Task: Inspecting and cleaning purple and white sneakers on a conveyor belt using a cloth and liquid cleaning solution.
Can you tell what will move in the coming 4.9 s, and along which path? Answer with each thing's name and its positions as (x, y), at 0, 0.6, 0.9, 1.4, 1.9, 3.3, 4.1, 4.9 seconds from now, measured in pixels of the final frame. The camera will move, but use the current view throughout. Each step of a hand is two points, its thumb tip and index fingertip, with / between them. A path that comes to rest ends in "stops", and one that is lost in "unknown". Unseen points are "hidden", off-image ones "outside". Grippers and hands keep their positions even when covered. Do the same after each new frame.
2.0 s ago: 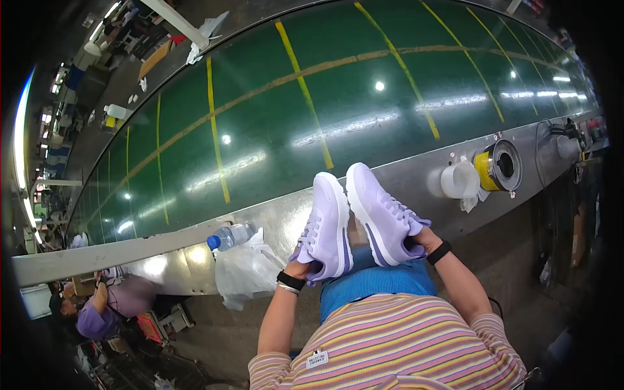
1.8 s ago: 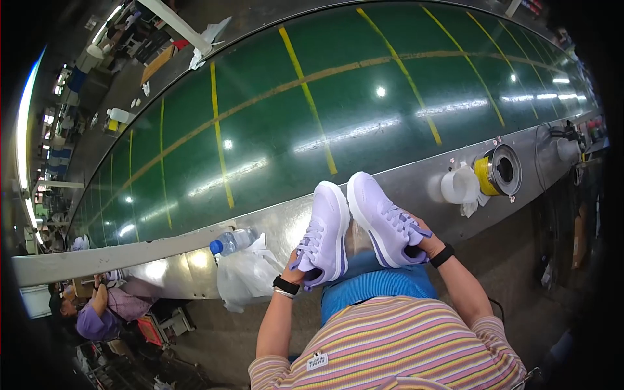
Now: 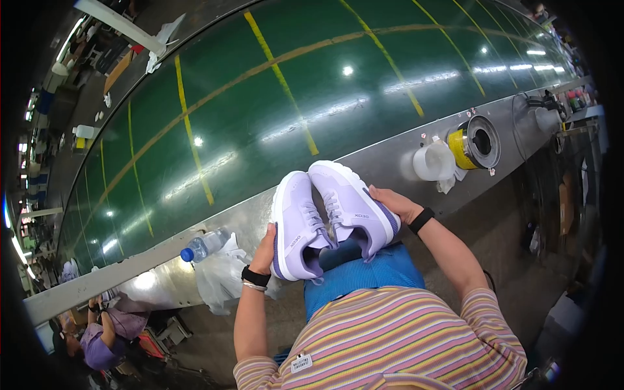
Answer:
lavender sneaker with white sole (left foot): (296, 226) (286, 218) (288, 208) (291, 200) (281, 225) (296, 219) (296, 215) (299, 221)
lavender sneaker with white sole (right foot): (354, 207) (352, 195) (352, 183) (351, 181) (364, 191) stops
small white cloth: (446, 184) (446, 184) (446, 184) (446, 184) (446, 184) (316, 246) (310, 238) (331, 253)
left hand: (272, 223)/(287, 226) (258, 212)/(277, 213) (259, 205)/(280, 204) (261, 201)/(281, 197) (259, 226)/(269, 219) (288, 224)/(277, 213) (295, 228)/(281, 217) (290, 227)/(279, 215)
right hand: (368, 188)/(356, 196) (367, 172)/(353, 185) (370, 165)/(351, 174) (370, 168)/(350, 173) (404, 198)/(403, 194) (320, 251)/(318, 244) (307, 237)/(307, 235) (334, 254)/(334, 250)

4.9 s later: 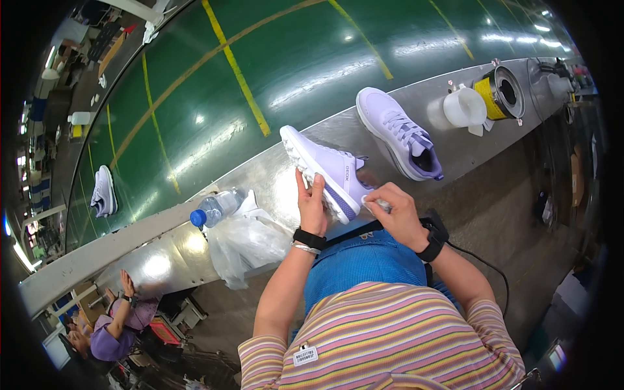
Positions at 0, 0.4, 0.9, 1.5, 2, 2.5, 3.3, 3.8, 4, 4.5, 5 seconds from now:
lavender sneaker with white sole (left foot): (327, 172) (328, 167) (303, 155) (290, 149) (303, 143) (332, 138) (343, 155) (348, 151) (345, 154) (361, 146) (361, 146)
lavender sneaker with white sole (right foot): (398, 134) (398, 134) (398, 134) (398, 134) (398, 134) (398, 134) (398, 134) (402, 128) (410, 122) (403, 120) (388, 127)
small white cloth: (371, 202) (390, 214) hidden hidden (458, 191) (484, 163) (485, 128) stops
left hand: (318, 177)/(302, 168) (303, 162)/(307, 153) (274, 154)/(296, 142) (271, 151)/(298, 139) (283, 154)/(319, 141) (304, 167)/(331, 147) (306, 180)/(316, 173) (328, 185)/(315, 167) (342, 186)/(310, 168) (318, 183)/(290, 169) (370, 176)/(369, 161)
right hand: (372, 205)/(371, 200) (384, 214)/(382, 211) (369, 192)/(368, 189) (350, 174)/(347, 169) (460, 179)/(457, 172) (486, 158)/(488, 149) (487, 137)/(491, 123) (419, 149)/(405, 138) (423, 139)/(411, 132) (412, 120)/(401, 123) (406, 156)/(418, 123)

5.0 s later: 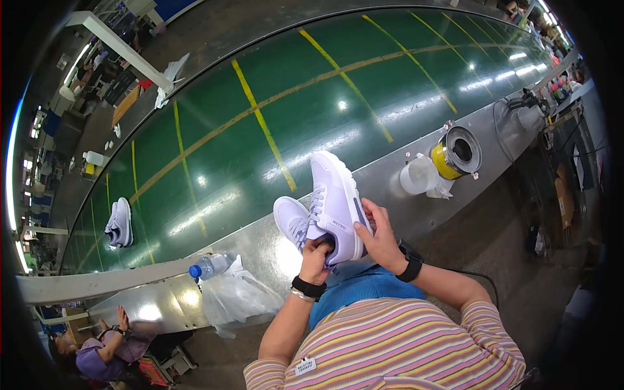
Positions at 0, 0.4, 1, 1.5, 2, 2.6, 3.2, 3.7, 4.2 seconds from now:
lavender sneaker with white sole (right foot): (335, 208) (341, 213) (354, 221) (352, 216) (353, 213) (362, 208) (349, 225) (357, 234) (355, 227)
left hand: (330, 245)/(329, 233) (331, 251)/(334, 235) (343, 241)/(356, 230) (341, 238)/(345, 226) (344, 244)/(341, 230) (363, 256)/(349, 229) (368, 265)/(336, 234) (369, 274)/(349, 244) (366, 286)/(356, 267)
right hand: (353, 228)/(365, 200) (372, 224)/(369, 206) (379, 236)/(373, 219) (379, 223)/(374, 209) (376, 221)/(374, 204) (371, 244)/(375, 201) (378, 245)/(376, 210) (382, 255)/(380, 220) (365, 244)/(369, 213)

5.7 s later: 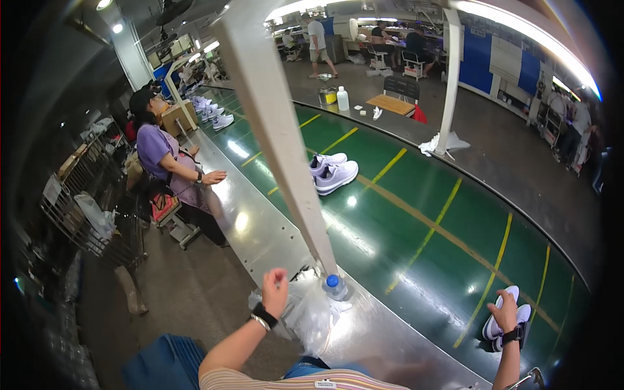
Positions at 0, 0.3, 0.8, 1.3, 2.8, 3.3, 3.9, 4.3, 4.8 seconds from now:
lavender sneaker with white sole (left foot): (498, 314) (515, 323) stops
lavender sneaker with white sole (right foot): (520, 324) (527, 338) stops
lavender sneaker with white sole (left foot): (328, 164) (328, 164) (324, 173) (299, 196) (406, 332) (417, 317) (415, 314) (403, 325) (383, 326)
lavender sneaker with white sole (right foot): (337, 177) (337, 177) (338, 186) (317, 202) (440, 339) (449, 327) (451, 324) (437, 333) (411, 346)
left hand: (289, 279)/(289, 272) (318, 226)/(322, 215) (345, 193)/(344, 188) (307, 226)/(309, 209) (454, 302)/(431, 318) (459, 289)/(437, 305) (460, 292)/(438, 309) (414, 343)/(400, 340) (365, 345)/(368, 327)
right hand: (488, 312)/(497, 296) (379, 256)/(403, 208) (317, 243)/(353, 206) (315, 236)/(335, 207) (452, 344)/(447, 333) (457, 337)/(452, 329) (453, 336)/(450, 328) (425, 351)/(427, 345) (391, 364)/(408, 358)

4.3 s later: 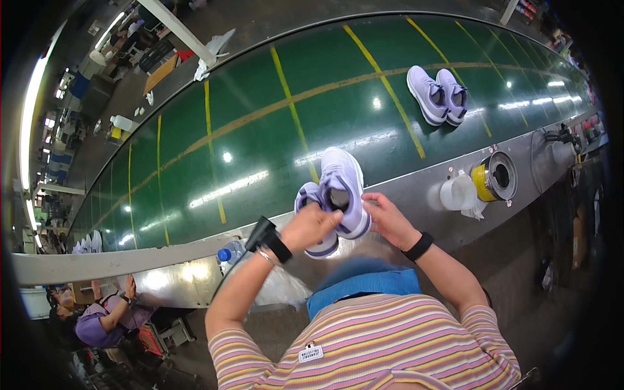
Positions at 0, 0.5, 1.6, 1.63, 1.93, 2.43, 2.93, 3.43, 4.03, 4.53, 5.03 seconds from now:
lavender sneaker with white sole (left foot): (312, 216) (314, 225) (319, 232) (319, 232) (326, 230) (308, 232) (326, 231) stops
lavender sneaker with white sole (right foot): (343, 192) (351, 214) (359, 222) (360, 222) (368, 219) (367, 225) (367, 225) (362, 224) (360, 224) (364, 226) (366, 226)
small white cloth: (474, 209) (474, 209) (474, 209) (474, 209) (474, 209) (474, 209) (467, 230) (363, 206) (367, 215) (358, 193) (348, 193)
left hand: (341, 218)/(333, 224) (322, 252)/(307, 238) (315, 249)/(316, 237) (315, 249)/(316, 237) (317, 254)/(311, 241) (303, 253)/(303, 246) (326, 269)/(317, 257) (377, 262)/(354, 240) stops
right hand: (363, 208)/(362, 199) (361, 238)/(368, 218) (374, 233)/(368, 227) (373, 234)/(368, 227) (384, 235)/(383, 225) (455, 226)/(458, 224) (469, 231)/(470, 226) (360, 207)/(359, 204) (361, 215)/(362, 212) (355, 194)/(355, 191) (351, 192)/(348, 191)

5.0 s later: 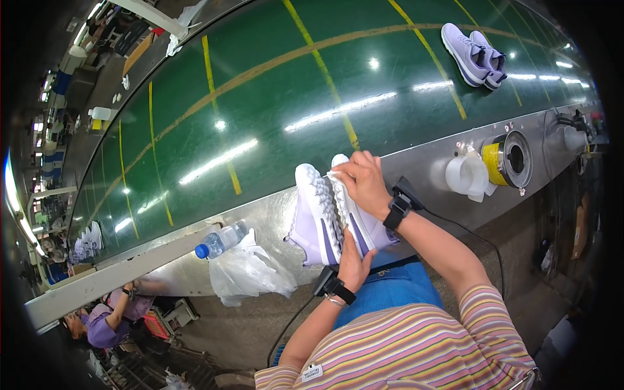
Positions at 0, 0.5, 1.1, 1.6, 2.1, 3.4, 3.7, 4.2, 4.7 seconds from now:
lavender sneaker with white sole (left foot): (314, 215) (314, 215) (314, 215) (314, 215) (314, 215) (314, 215) (318, 216) (316, 246) (313, 246)
small white cloth: (335, 175) (335, 192) (341, 180) (360, 213) (357, 211) (391, 213) (383, 218) (334, 221) (320, 220)
left hand: (373, 250)/(347, 225) (372, 252)/(347, 228) (366, 251)/(335, 227) (368, 249)/(338, 225) (371, 247)/(342, 223) (358, 266)/(337, 239) (316, 226)/(297, 202) (311, 248)/(294, 221) (311, 250)/(292, 222)
right hand: (339, 174)/(336, 173) (341, 195)/(339, 193) (342, 182)/(342, 177) (356, 218)/(355, 214) (361, 213)/(359, 210) (390, 203)/(387, 198) (389, 209)/(385, 200) (337, 220)/(334, 209) (327, 206)/(319, 198)

